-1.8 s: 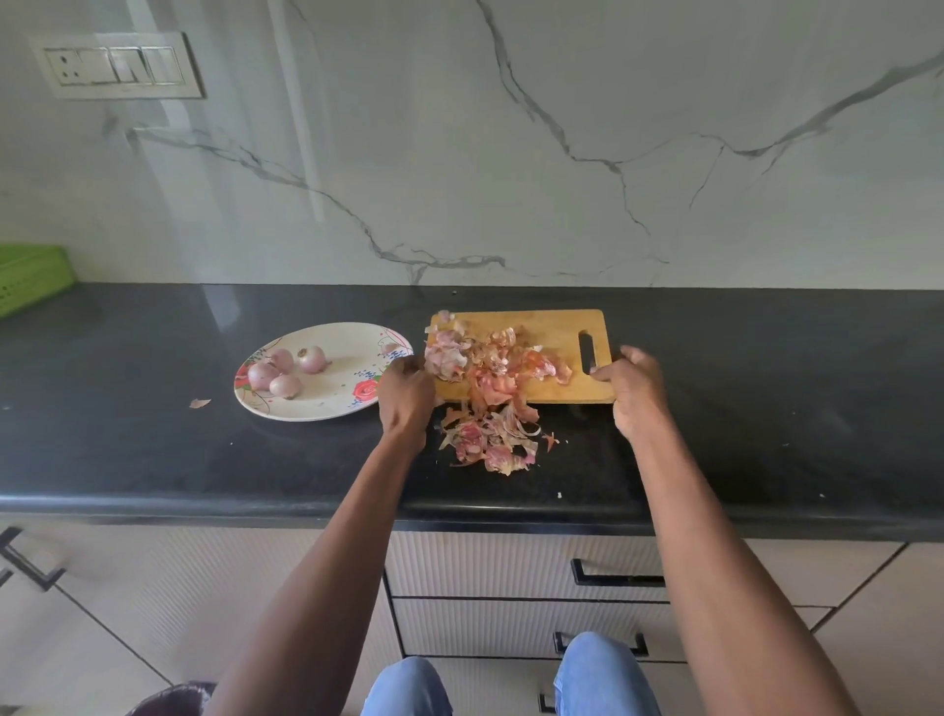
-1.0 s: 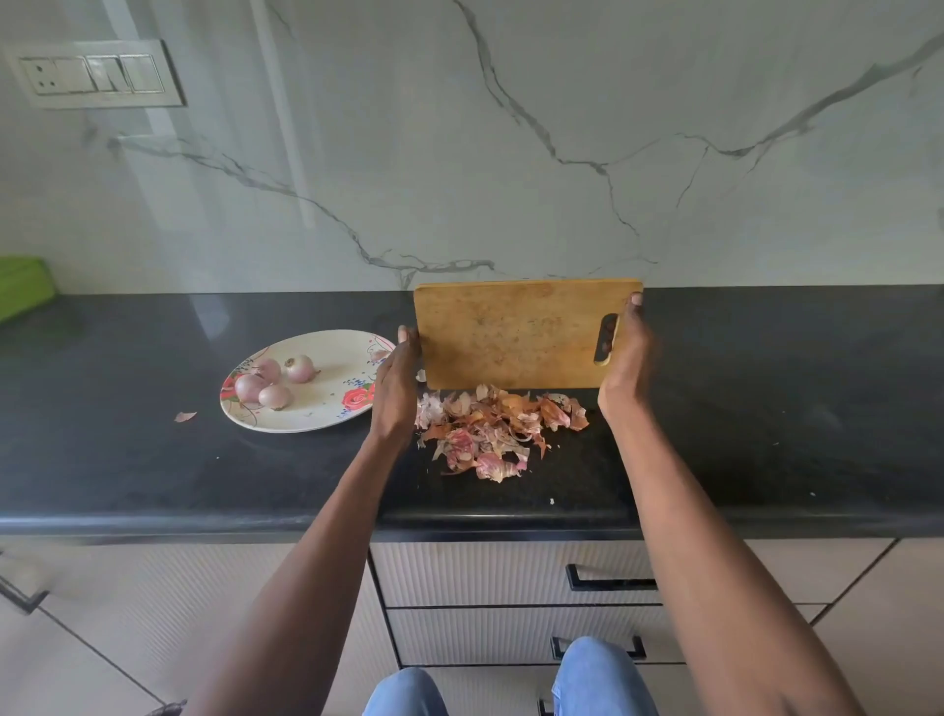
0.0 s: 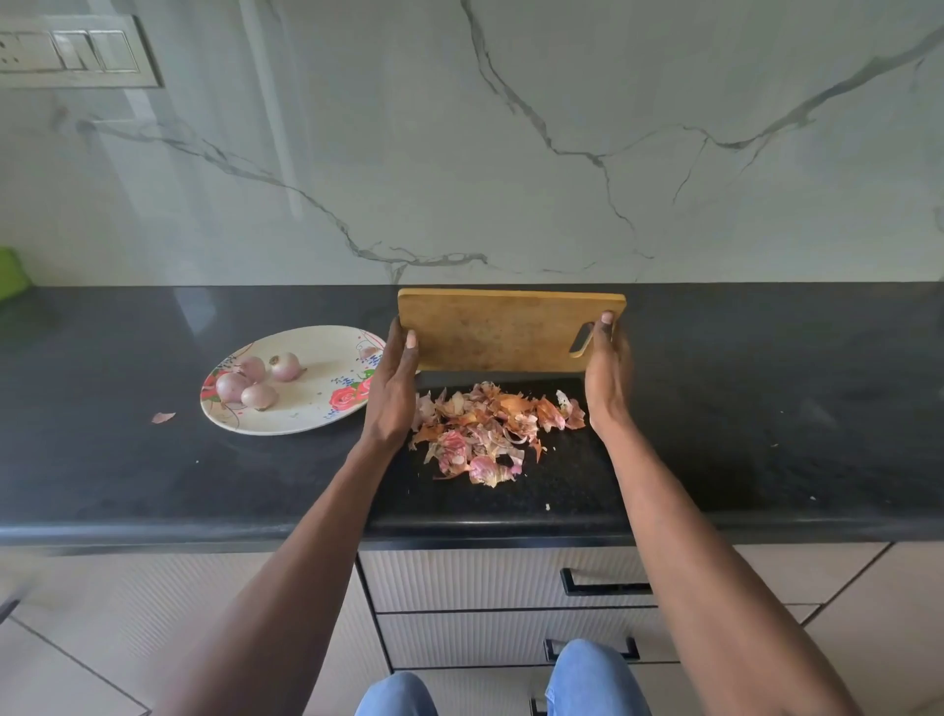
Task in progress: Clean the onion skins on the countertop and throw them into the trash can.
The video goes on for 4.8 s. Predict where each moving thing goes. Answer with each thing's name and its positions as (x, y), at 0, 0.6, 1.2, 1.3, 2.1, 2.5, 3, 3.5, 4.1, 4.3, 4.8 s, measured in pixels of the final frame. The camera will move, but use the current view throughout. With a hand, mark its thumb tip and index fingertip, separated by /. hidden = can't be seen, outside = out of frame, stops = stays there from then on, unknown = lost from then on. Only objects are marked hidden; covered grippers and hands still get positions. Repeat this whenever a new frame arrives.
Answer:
wooden cutting board: (509, 331) (576, 325) (641, 342) (650, 354) (643, 398) (667, 398) stops
left hand: (415, 331)/(400, 315) (483, 319)/(474, 307) (644, 387)/(627, 378) (639, 387)/(611, 381) (635, 419)/(621, 381) (433, 385)/(431, 386) (444, 360)/(445, 364) (424, 331)/(426, 335) (435, 308)/(452, 332) (421, 301)/(437, 324) (444, 310)/(465, 345)
right hand: (606, 317)/(584, 325) (691, 313)/(672, 341) (713, 351)/(700, 359) (730, 360)/(718, 367) (714, 392)/(710, 375) (524, 376)/(551, 381) (478, 357)/(482, 366) (444, 343)/(445, 344) (444, 307)/(437, 290) (436, 303)/(434, 304) (458, 338)/(462, 360)

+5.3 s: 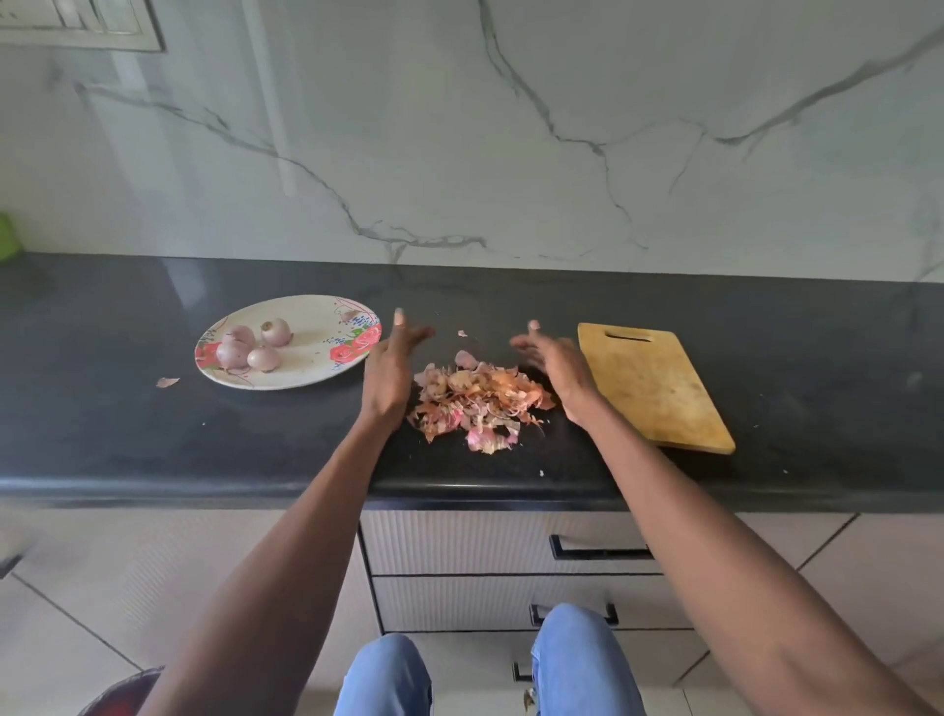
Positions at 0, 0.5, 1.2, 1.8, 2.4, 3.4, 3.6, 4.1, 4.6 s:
large bunch of onion skins: (476, 403) (477, 400) (455, 411) (455, 411) (455, 411) (455, 411) (455, 411) (455, 411) (466, 412)
left hand: (400, 313)/(437, 332) (430, 300)/(446, 325) (439, 340)/(442, 345) (319, 363)/(340, 343) (339, 364)/(364, 356) (172, 382)/(167, 378) (173, 385)/(170, 387) (382, 407)/(380, 406) (429, 345)/(444, 382)
right hand: (527, 326)/(508, 349) (480, 308)/(466, 336) (484, 335)/(479, 338) (365, 317)/(347, 316) (402, 334)/(383, 336) (294, 405)/(275, 410) (294, 408)/(276, 411) (423, 371)/(407, 359) (459, 375)/(501, 353)

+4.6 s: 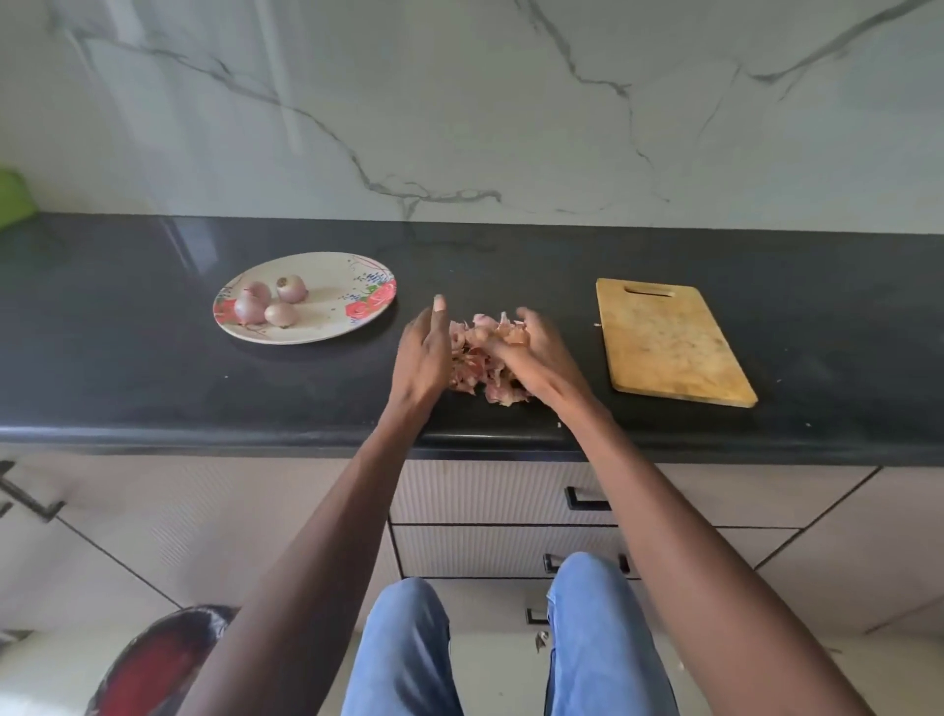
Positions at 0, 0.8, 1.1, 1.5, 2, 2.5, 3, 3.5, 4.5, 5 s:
large bunch of onion skins: (485, 359) (472, 341) (474, 331) (523, 306) (496, 316) (264, 407) (69, 636) (148, 650) (138, 659) hidden
left hand: (446, 296)/(461, 334) (429, 286)/(451, 314) (427, 288)/(452, 328) (438, 290)/(452, 296) (423, 290)/(438, 289) (251, 365)/(260, 348) (43, 627)/(57, 617) (139, 648)/(135, 645) (90, 646)/(118, 632) (178, 418)/(221, 424)
right hand: (476, 326)/(518, 307) (456, 349)/(475, 340) (473, 333)/(477, 327) (521, 290)/(521, 293) (495, 289)/(481, 290) (252, 360)/(245, 353) (62, 622)/(57, 621) (139, 650)/(130, 650) (145, 624)/(124, 620) (254, 410)/(238, 399)

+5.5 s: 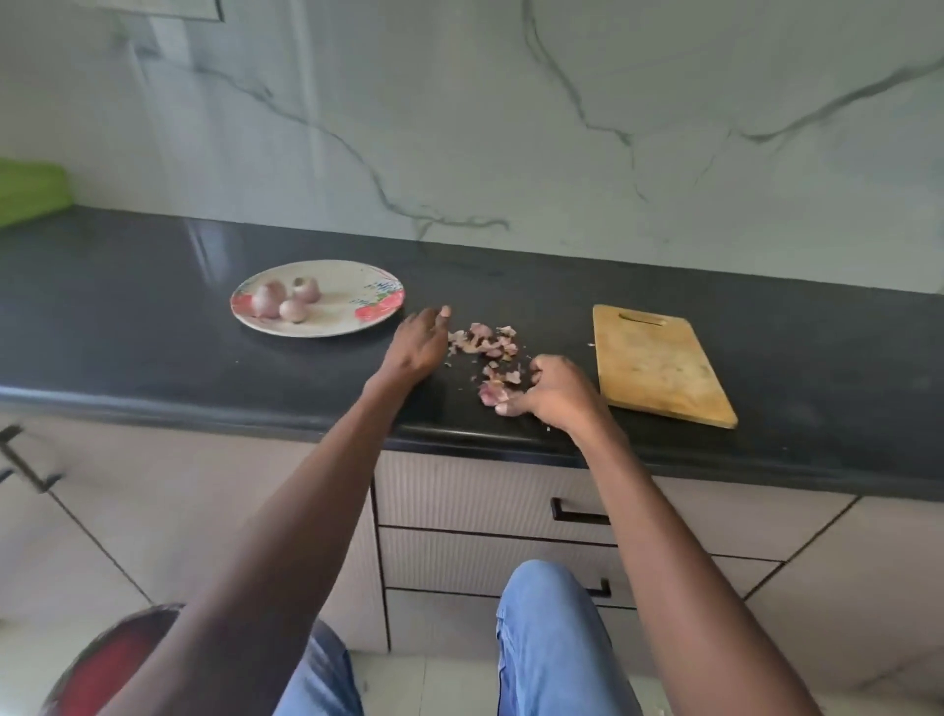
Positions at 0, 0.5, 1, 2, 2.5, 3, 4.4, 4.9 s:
small bunch of onion skins: (491, 362) (491, 362) (473, 351) (462, 346) (461, 347) (462, 349) (76, 517) (131, 619)
left hand: (448, 312)/(445, 330) (455, 281)/(460, 297) (445, 276)/(449, 288) (449, 283)/(454, 301) (452, 287)/(453, 296) (464, 283)/(459, 299) outside/(34, 548) (125, 677)/(130, 676)
right hand: (494, 410)/(521, 385) (525, 316)/(521, 312) (456, 325)/(459, 315) (455, 350)/(443, 355) (446, 347)/(434, 345) (455, 340)/(451, 344) (48, 499)/(73, 498) (103, 597)/(117, 613)

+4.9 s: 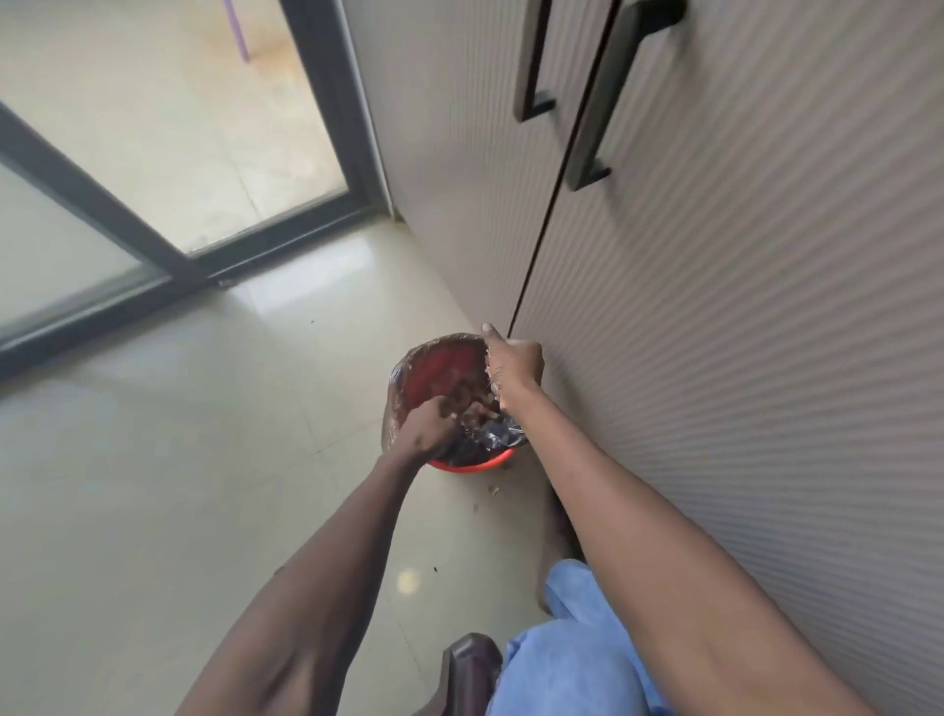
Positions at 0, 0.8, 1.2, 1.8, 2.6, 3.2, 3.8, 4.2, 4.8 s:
small bunch of onion skins: (494, 376) (463, 405) hidden hidden hidden hidden hidden hidden hidden
left hand: (459, 419)/(460, 414) (421, 388)/(435, 401) (497, 436)/(535, 465) unknown
right hand: (485, 326)/(489, 360) (502, 324)/(467, 374) (614, 415)/(576, 403) unknown

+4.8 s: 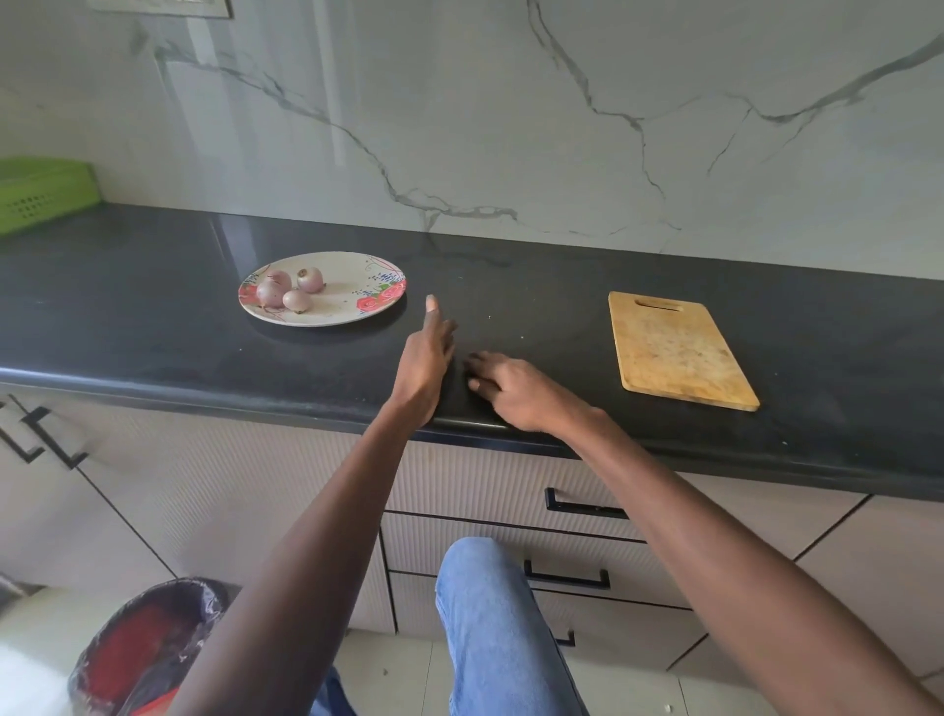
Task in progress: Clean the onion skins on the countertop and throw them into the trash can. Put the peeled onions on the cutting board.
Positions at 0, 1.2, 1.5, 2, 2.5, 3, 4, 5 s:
wooden cutting board: (679, 348) (679, 348) (679, 348) (679, 348) (679, 348) (679, 348) (679, 348) (580, 344)
pinch of onion skin scraps: (472, 379) (306, 377) (251, 376) (92, 570) hidden hidden hidden hidden
left hand: (436, 303)/(449, 326) (391, 319)/(421, 327) (187, 372)/(228, 373) (9, 629)/(34, 621) (112, 675)/(117, 662) (127, 650)/(119, 647) (523, 316)/(525, 308) (534, 303)/(519, 293)
right hand: (474, 383)/(465, 367) (466, 375)/(461, 374) (260, 384)/(252, 373) (97, 580)/(84, 569) (160, 625)/(148, 627) (166, 629)/(155, 610) (574, 326)/(562, 316) (597, 340)/(624, 302)

